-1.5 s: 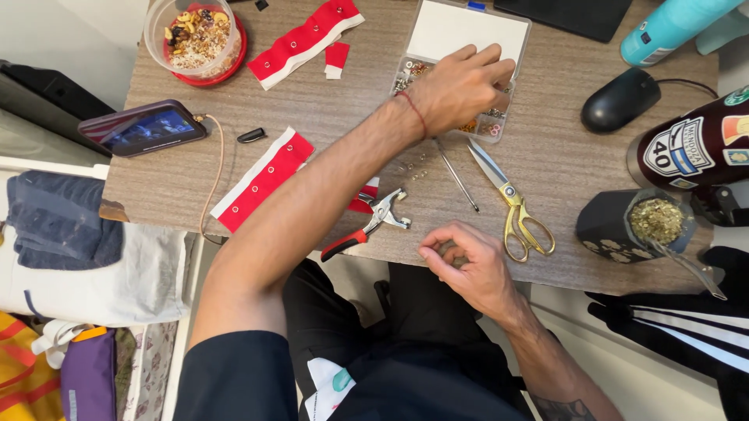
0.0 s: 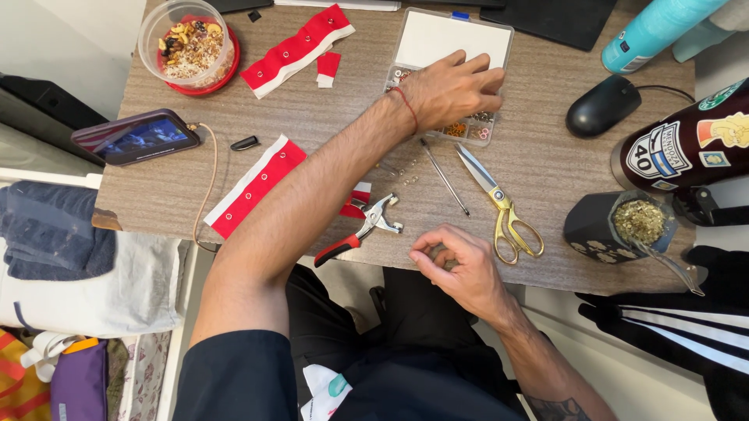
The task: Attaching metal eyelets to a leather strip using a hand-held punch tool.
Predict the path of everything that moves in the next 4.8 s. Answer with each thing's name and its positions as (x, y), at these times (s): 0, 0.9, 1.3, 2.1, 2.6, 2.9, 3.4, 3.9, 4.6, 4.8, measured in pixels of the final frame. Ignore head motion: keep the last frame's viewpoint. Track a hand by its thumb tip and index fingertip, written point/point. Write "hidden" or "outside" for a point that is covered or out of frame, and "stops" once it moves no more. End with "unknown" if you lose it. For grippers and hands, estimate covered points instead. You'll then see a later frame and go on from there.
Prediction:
left hand: (485, 102)/(485, 105) (484, 101)/(483, 105) (463, 123)/(457, 120) (423, 201)/(426, 191) (416, 195)/(414, 189) (418, 173)/(414, 173) (485, 101)/(468, 106) (446, 134)/(429, 135) (414, 196)/(403, 199) (407, 201)/(404, 196)
right hand: (414, 253)/(417, 252) (413, 252)/(417, 249) (431, 245)/(435, 238) (436, 212)/(437, 200) (429, 208)/(428, 199) (431, 206)/(430, 202) (426, 212)/(427, 211) (488, 112)/(480, 108) (468, 117)/(466, 114) (434, 208)/(433, 197)

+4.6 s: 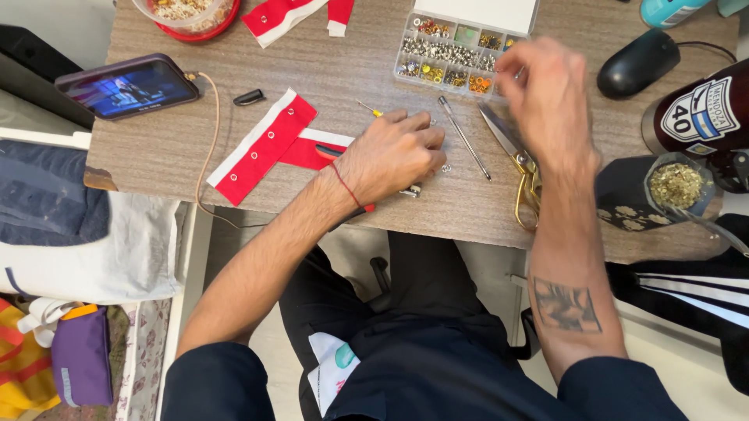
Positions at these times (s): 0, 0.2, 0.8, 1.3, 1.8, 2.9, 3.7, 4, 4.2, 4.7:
left hand: (435, 162)/(423, 166) (426, 168)/(424, 163) (428, 166)/(420, 158) (433, 163)/(428, 159) (435, 152)/(433, 153) (401, 204)/(398, 193) (471, 239)/(445, 170) (363, 199)/(331, 175) (299, 198)/(273, 185) (262, 185)/(247, 166)
right hand: (498, 76)/(497, 72) (459, 174)/(458, 163) (447, 174)/(455, 172) (450, 173)/(451, 167) (448, 173)/(457, 173) (466, 165)/(468, 164) (506, 65)/(510, 64) (508, 69)/(510, 68) (514, 66)/(510, 65) (384, 229)/(367, 173)

